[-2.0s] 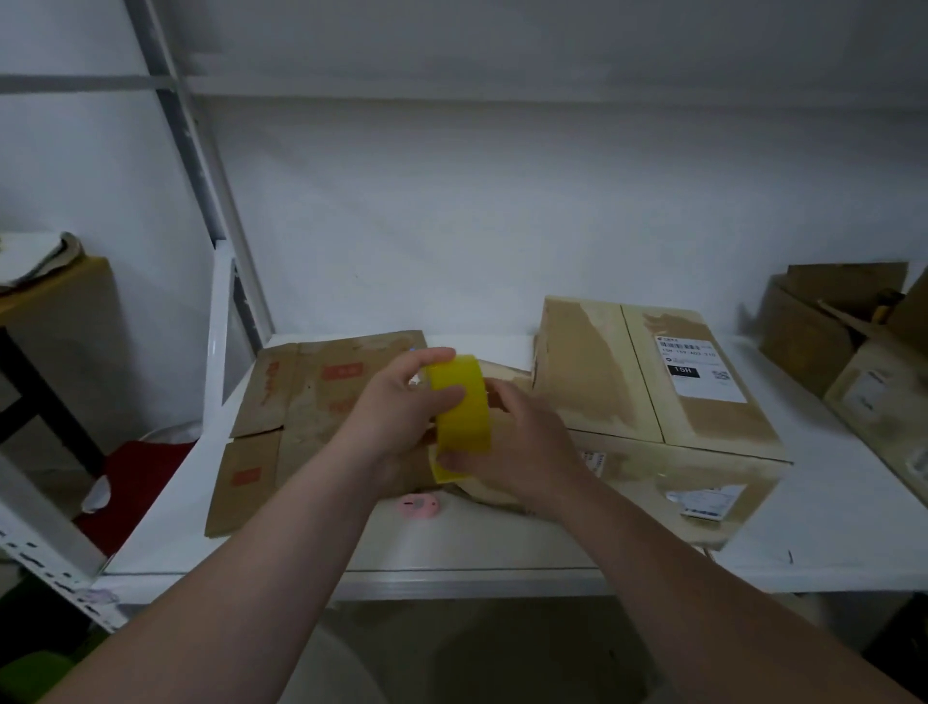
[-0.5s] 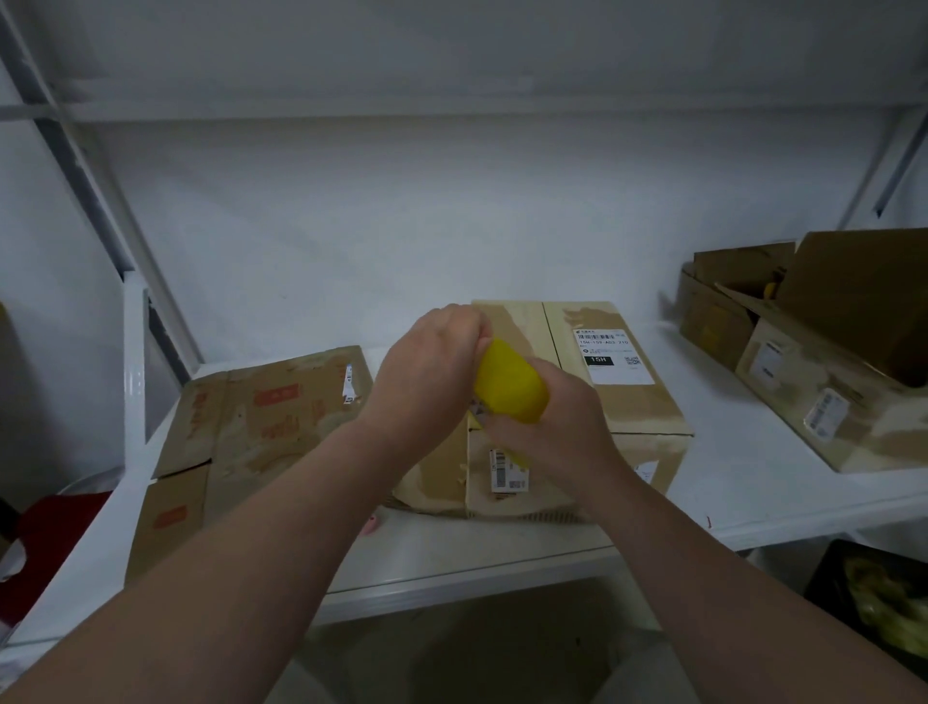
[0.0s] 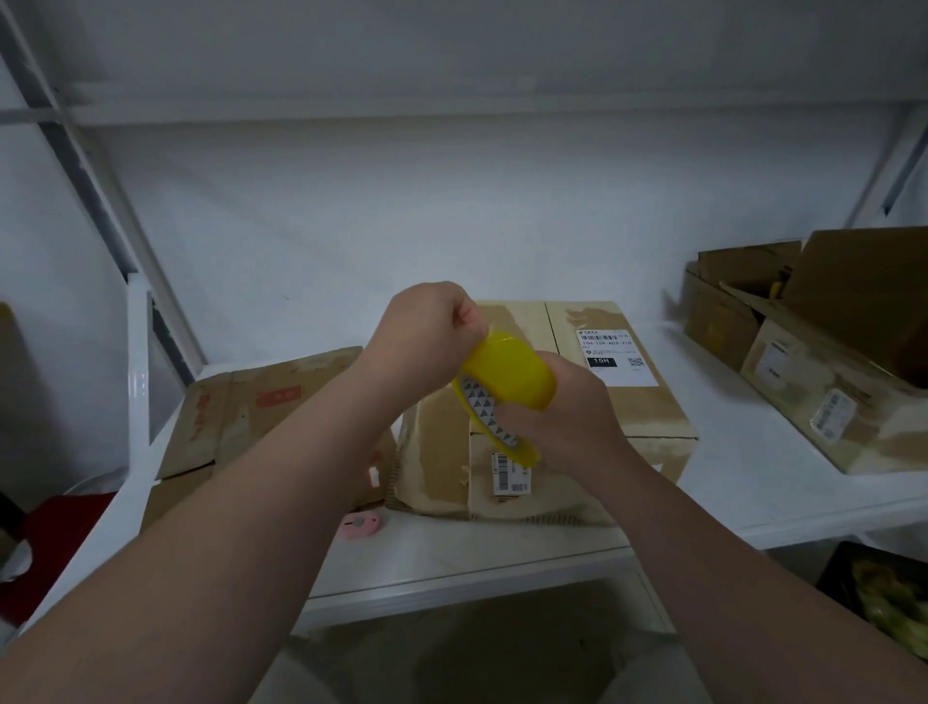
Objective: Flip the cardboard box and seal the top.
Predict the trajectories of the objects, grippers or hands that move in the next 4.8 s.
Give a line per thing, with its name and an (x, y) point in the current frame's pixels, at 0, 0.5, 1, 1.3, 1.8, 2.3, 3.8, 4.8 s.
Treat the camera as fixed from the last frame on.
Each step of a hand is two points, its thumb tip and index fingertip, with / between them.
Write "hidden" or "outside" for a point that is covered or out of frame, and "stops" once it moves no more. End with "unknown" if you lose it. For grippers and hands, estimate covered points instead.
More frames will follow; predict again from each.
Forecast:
left hand: (468, 315)/(472, 324) (461, 337)/(471, 341) (464, 324)/(459, 344) (466, 329)/(463, 352) (487, 330)/(486, 330) (480, 325)/(480, 334) (436, 345)/(453, 347) (470, 353)/(482, 355)
right hand: (491, 402)/(509, 380) (492, 397)/(509, 378) (492, 408)/(502, 387) (490, 413)/(502, 383) (502, 406)/(505, 373) (486, 403)/(505, 380) (488, 420)/(489, 393) (508, 427)/(497, 369)

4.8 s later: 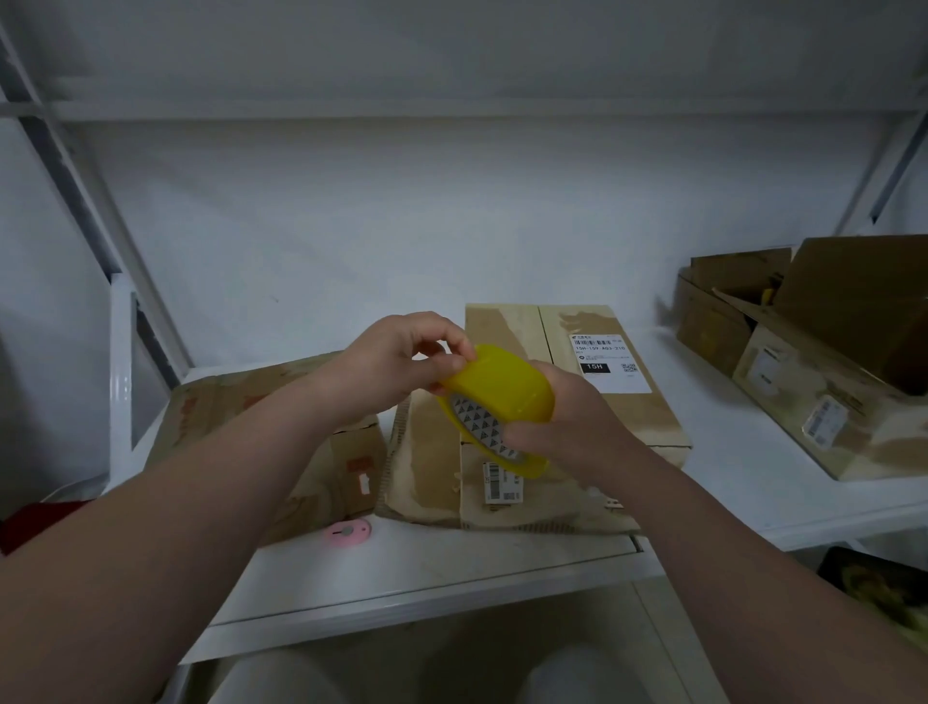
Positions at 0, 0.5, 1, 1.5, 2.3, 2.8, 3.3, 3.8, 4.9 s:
left hand: (463, 359)/(475, 361) (461, 371)/(466, 373) (445, 348)/(444, 355) (427, 348)/(418, 362) (440, 361)/(417, 364) (444, 360)/(432, 379) (455, 359)/(474, 354) (466, 363)/(449, 379) (443, 365)/(432, 380)
right hand: (502, 435)/(490, 375) (507, 446)/(483, 397) (492, 423)/(482, 394) (470, 425)/(474, 394) (475, 425)/(474, 398) (496, 434)/(484, 403) (505, 432)/(488, 386) (508, 443)/(483, 396) (491, 433)/(479, 393)

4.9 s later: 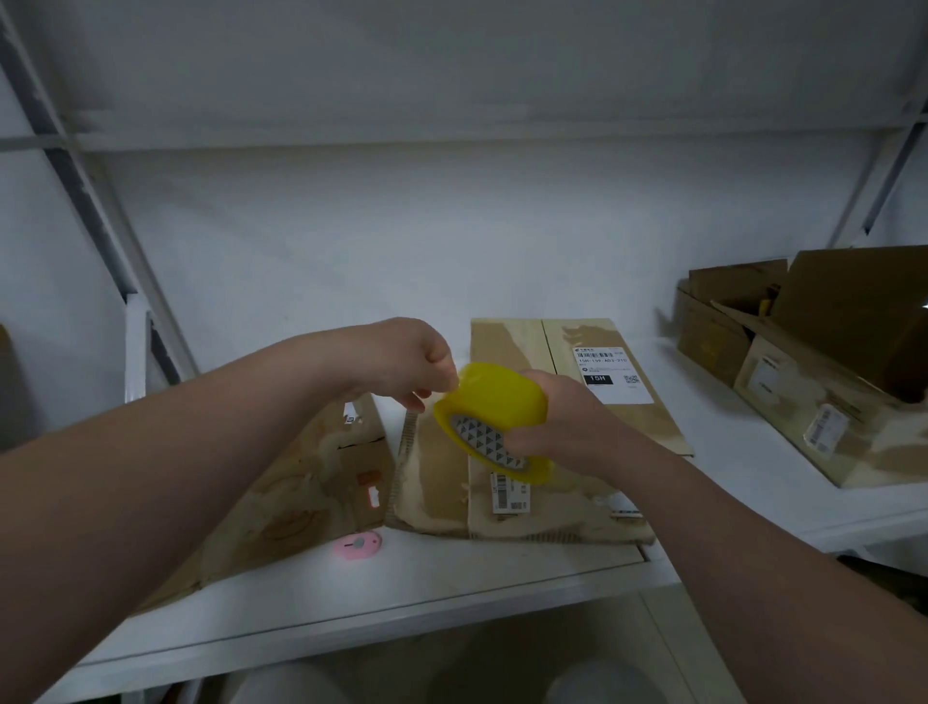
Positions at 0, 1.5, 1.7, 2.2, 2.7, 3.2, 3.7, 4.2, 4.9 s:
yellow roll of packing tape: (493, 421) (504, 388) (502, 382) (529, 384) (577, 398) (539, 415) (536, 414) (537, 414) (539, 405)
left hand: (454, 380)/(443, 395) (424, 329)/(437, 323) (426, 325)/(437, 322) (404, 339)/(396, 334) (440, 409)/(432, 422) (423, 441)/(422, 456) (460, 467)/(470, 486) (461, 462)/(485, 428) (509, 472)/(505, 413)
right hand: (501, 444)/(488, 407) (505, 418)/(502, 362) (513, 408)/(502, 349) (547, 417)/(551, 355) (605, 373)/(572, 323) (567, 398)/(515, 357) (556, 396)/(510, 356) (557, 388)/(512, 350) (566, 391)/(544, 330)

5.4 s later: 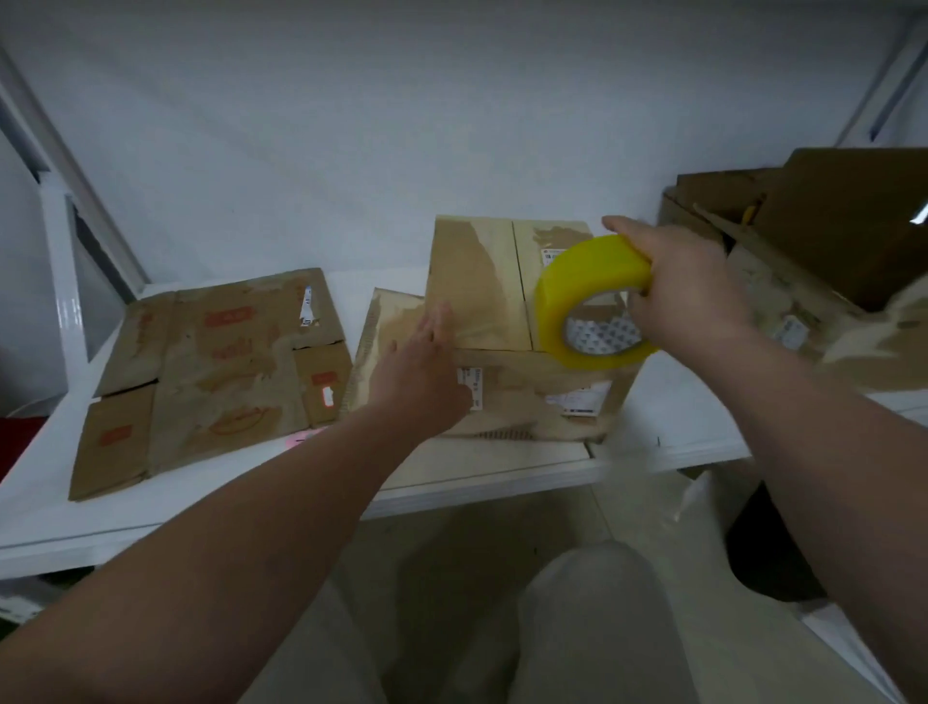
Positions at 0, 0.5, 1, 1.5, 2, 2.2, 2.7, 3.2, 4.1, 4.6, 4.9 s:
yellow roll of packing tape: (596, 303) (697, 328) (709, 329) (709, 324) (633, 316) (637, 316) (650, 357) (645, 367) (522, 425) (558, 481) (542, 480)
cardboard box with white shipping label: (522, 325) (522, 325) (522, 325) (522, 325) (522, 325) (522, 325) (522, 325) (522, 325) (480, 305) stops
left hand: (452, 384)/(452, 303) (456, 381)/(454, 303) (533, 368)/(522, 299) (557, 351)/(566, 295) (489, 340)/(505, 291) (533, 387)/(541, 317) (553, 397)/(557, 309) (556, 400)/(585, 313) (481, 390)/(505, 320) (482, 398)/(502, 313) (512, 342)/(497, 313)
right hand: (636, 285)/(606, 211) (720, 294)/(665, 248) (727, 292)/(688, 264) (738, 292)/(704, 229) (660, 311)/(647, 249) (675, 298)/(661, 233) (683, 323)/(639, 277) (678, 347)/(646, 302) (501, 376)/(511, 373) (525, 397)/(546, 425) (533, 398)/(538, 414)

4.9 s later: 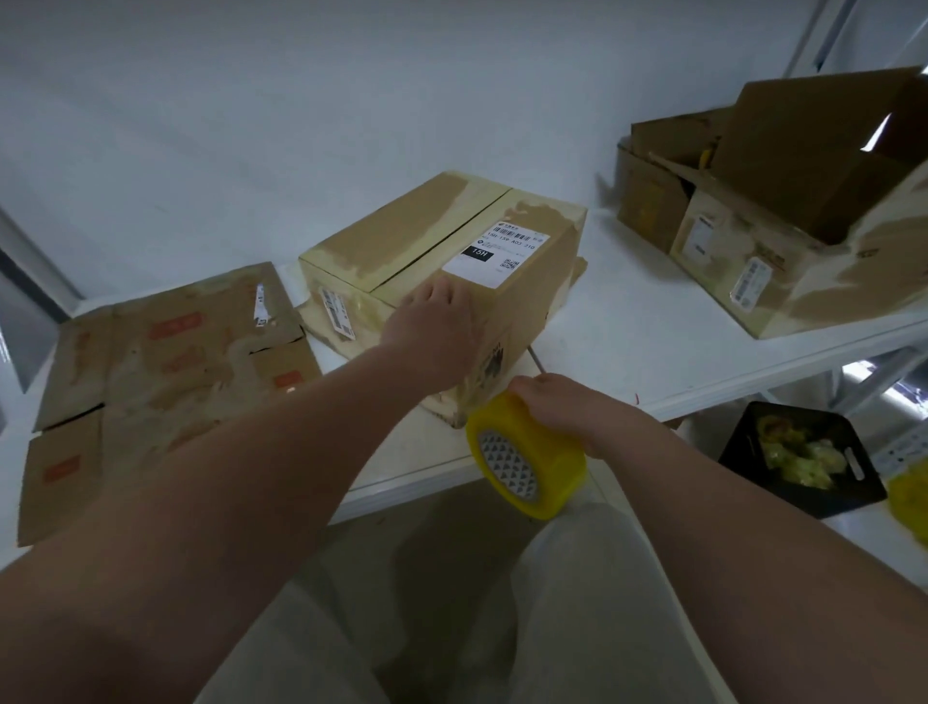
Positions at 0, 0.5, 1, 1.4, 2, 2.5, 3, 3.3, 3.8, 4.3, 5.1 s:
yellow roll of packing tape: (525, 456) (482, 459) (468, 452) (458, 449) (454, 452) (447, 459) (463, 445) (479, 448) (474, 450) (473, 447) (464, 459)
cardboard box with white shipping label: (445, 283) (452, 278) (463, 275) stops
small pink box cutter: hidden hidden hidden hidden hidden (439, 358) (490, 347) (467, 360) (448, 371) (447, 370) (487, 367)
left hand: (478, 317)/(460, 289) (464, 326)/(476, 276) (467, 331)/(475, 283) (291, 436)/(284, 435) (294, 438)/(291, 440) (436, 360)/(419, 369) (455, 382)/(436, 385) (463, 391)/(451, 385) (460, 397)/(454, 386) (461, 391)/(454, 382) (457, 395)/(444, 388)
right hand: (506, 374)/(514, 389) (459, 387)/(463, 396) (440, 375)/(450, 396) (450, 376)/(460, 399) (452, 370)/(461, 373) (437, 347)/(435, 361) (504, 334)/(501, 327) (459, 361)/(459, 367) (443, 370)/(450, 367) (477, 391)/(463, 376) (505, 365)/(479, 357)

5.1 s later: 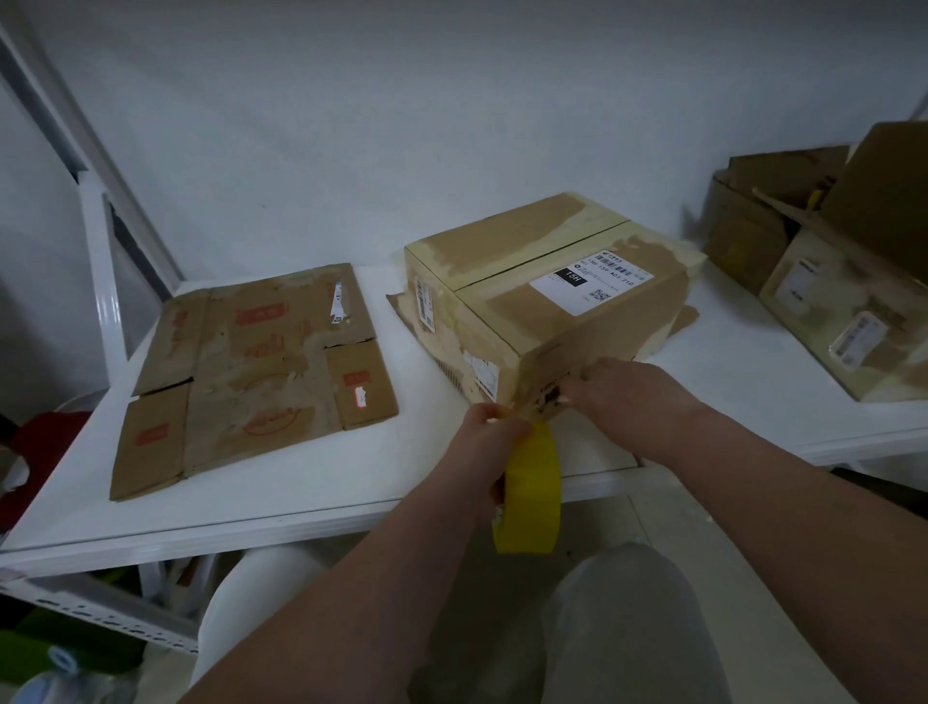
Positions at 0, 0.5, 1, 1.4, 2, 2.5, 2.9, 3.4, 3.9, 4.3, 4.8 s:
yellow roll of packing tape: (528, 486) (498, 516) (429, 486) (410, 481) (413, 488) (417, 492) (412, 492) (323, 440) (295, 435) (308, 434) (308, 434)
small pink box cutter: (564, 396) (551, 405) (498, 402) (467, 389) (470, 389) (482, 391) (461, 383) (417, 387) (405, 439) (419, 446) (419, 446)
left hand: (529, 420)/(513, 410) (510, 451)/(504, 436) (449, 440)/(439, 404) (408, 426)/(397, 399) (408, 426)/(412, 413) (418, 420)/(419, 425) (410, 415)/(411, 427) (345, 379)/(344, 374) (391, 408)/(381, 396) (443, 343)/(453, 332) (454, 333)/(467, 321)
right hand: (579, 395)/(552, 383) (529, 429)/(522, 434) (452, 407)/(457, 411) (422, 399)/(418, 411) (429, 405)/(434, 420) (431, 406)/(441, 417) (416, 410)/(418, 406) (417, 411)/(392, 398) (412, 409)/(414, 392) (543, 357)/(503, 301) (501, 383)/(498, 318)

